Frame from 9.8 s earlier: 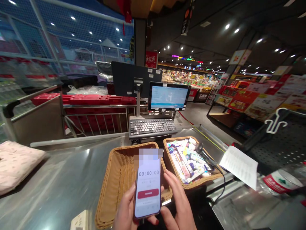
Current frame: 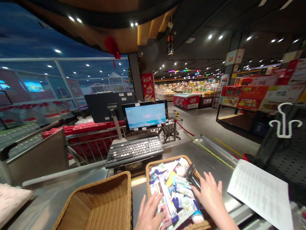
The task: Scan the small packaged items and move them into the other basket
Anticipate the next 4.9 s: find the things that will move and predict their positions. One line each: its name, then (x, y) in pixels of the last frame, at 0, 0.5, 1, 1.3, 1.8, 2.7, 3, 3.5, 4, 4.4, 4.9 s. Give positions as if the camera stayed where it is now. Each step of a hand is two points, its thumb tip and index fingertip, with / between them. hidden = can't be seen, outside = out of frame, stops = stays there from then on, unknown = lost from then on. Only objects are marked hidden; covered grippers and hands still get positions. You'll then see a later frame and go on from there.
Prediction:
black handheld barcode scanner: (193, 176) (194, 173) (194, 172) (195, 175) (195, 181) (186, 188) (183, 188) (170, 191) (149, 178) (138, 166) (133, 172)
long white packet with blue ends: (167, 196) (167, 196) (167, 196) (173, 212) (174, 216) (169, 200) (168, 195) (152, 172) (136, 157) (135, 156) (127, 158)
left hand: (161, 222)/(165, 218) (157, 183)/(159, 172) (159, 178)/(159, 180) (164, 198)/(159, 199) (170, 215)/(169, 217) (158, 208)/(156, 208) (157, 195)/(160, 198) (137, 174)/(141, 177) (120, 160)/(124, 163) (118, 159)/(122, 161) (111, 162)/(116, 163)
right hand: (195, 186)/(200, 178) (195, 178)/(196, 176) (198, 181)/(196, 174) (196, 186)/(194, 177) (195, 194)/(195, 190) (185, 198)/(184, 193) (181, 198)/(182, 194) (167, 200)/(169, 182) (148, 190)/(145, 176) (138, 175)/(137, 169) (132, 182)/(132, 174)

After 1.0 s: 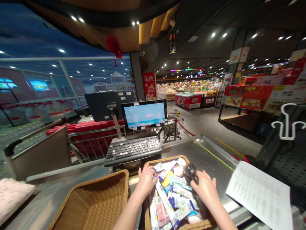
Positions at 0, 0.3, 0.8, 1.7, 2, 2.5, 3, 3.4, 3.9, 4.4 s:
black handheld barcode scanner: (192, 172) (191, 175) (190, 182) (181, 188) (178, 188) (164, 190) (144, 177) (134, 165) (128, 171) (130, 175)
long white packet with blue ends: (165, 201) (168, 212) (169, 215) (164, 199) (164, 194) (149, 171) (133, 156) (132, 155) (123, 157) (113, 167)
left hand: (156, 177)/(156, 179) (159, 197)/(155, 198) (165, 214)/(164, 216) (153, 206)/(151, 206) (153, 194)/(155, 197) (134, 173)/(138, 176) (117, 159)/(121, 161) (115, 157)/(119, 160) (108, 160)/(113, 161) (97, 171)/(103, 172)
right hand: (195, 182)/(193, 174) (192, 186)/(190, 177) (190, 194)/(190, 190) (179, 198)/(179, 193) (176, 198)/(177, 194) (161, 200)/(165, 182) (142, 189)/(140, 175) (133, 174)/(133, 168) (127, 181)/(127, 173) (128, 184)/(129, 176)

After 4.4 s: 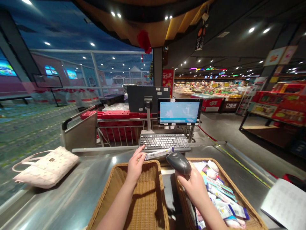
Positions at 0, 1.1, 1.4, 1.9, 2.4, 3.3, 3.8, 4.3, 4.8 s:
black handheld barcode scanner: (179, 164) (164, 167) (159, 174) (153, 184) (155, 184) (205, 169) (208, 171) (208, 169) (200, 160)
long white packet with blue ends: (158, 154) (139, 186) (142, 197) (141, 216) (139, 228) stops
pink and dark red packet: (196, 200) (196, 200) (196, 200) (196, 200) (196, 200) (196, 200) (194, 192) (191, 184) (176, 154)
left hand: (145, 155)/(147, 157) (127, 186)/(128, 192) (132, 193)/(130, 200) (137, 199)/(134, 205) (140, 206)/(143, 208) (196, 183)/(199, 181) unknown
right hand: (180, 172)/(177, 165) (164, 176)/(162, 170) (162, 183)/(157, 176) (158, 193)/(154, 191) (161, 194)/(154, 189) (207, 179)/(203, 175) (209, 181)/(205, 175) (208, 177)/(204, 173) (200, 169)/(197, 158)

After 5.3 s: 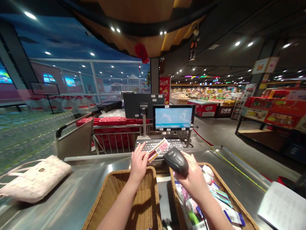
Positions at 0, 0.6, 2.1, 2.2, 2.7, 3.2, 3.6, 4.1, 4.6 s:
black handheld barcode scanner: (176, 162) (174, 166) (160, 178) (160, 179) (155, 181) (162, 179) (196, 167) (204, 170) (204, 172)
pink and dark red packet: (157, 150) (156, 148) (135, 199) (135, 200) (135, 220) (140, 222) stops
left hand: (147, 153)/(149, 160) (145, 152)/(148, 158) (129, 195)/(128, 204) (129, 196)/(128, 205) (133, 213)/(132, 207) (138, 210)/(139, 208) (168, 184)/(168, 177) (182, 189)/(185, 192) (177, 187)/(178, 186)
right hand: (178, 171)/(174, 158) (177, 175)/(171, 162) (165, 189)/(160, 181) (164, 189)/(159, 183) (161, 192)/(155, 185) (166, 189)/(163, 184) (196, 177)/(194, 175) (206, 181)/(204, 177) (206, 182)/(203, 179)

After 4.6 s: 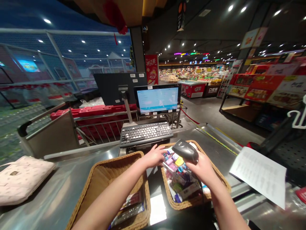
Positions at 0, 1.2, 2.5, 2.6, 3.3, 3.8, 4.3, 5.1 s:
black handheld barcode scanner: (186, 151) (180, 151) (172, 154) (172, 154) (170, 155) (162, 157) (150, 162) (139, 172)
long white packet with blue ends: (169, 167) (161, 151) (159, 139) (159, 139) (156, 141) (143, 150) (127, 170) hidden
left hand: (163, 167)/(164, 165) (155, 152)/(156, 156) (149, 145)/(149, 149) (149, 145)/(149, 149) (146, 147)/(146, 152) (133, 155)/(135, 160) (118, 171)/(118, 177) unknown
right hand: (187, 161)/(185, 157) (181, 160)/(179, 156) (174, 163)/(170, 157) (174, 164)/(170, 157) (172, 163)/(168, 155) (165, 166)/(160, 153) (154, 171)/(148, 159) (145, 181)/(136, 172)

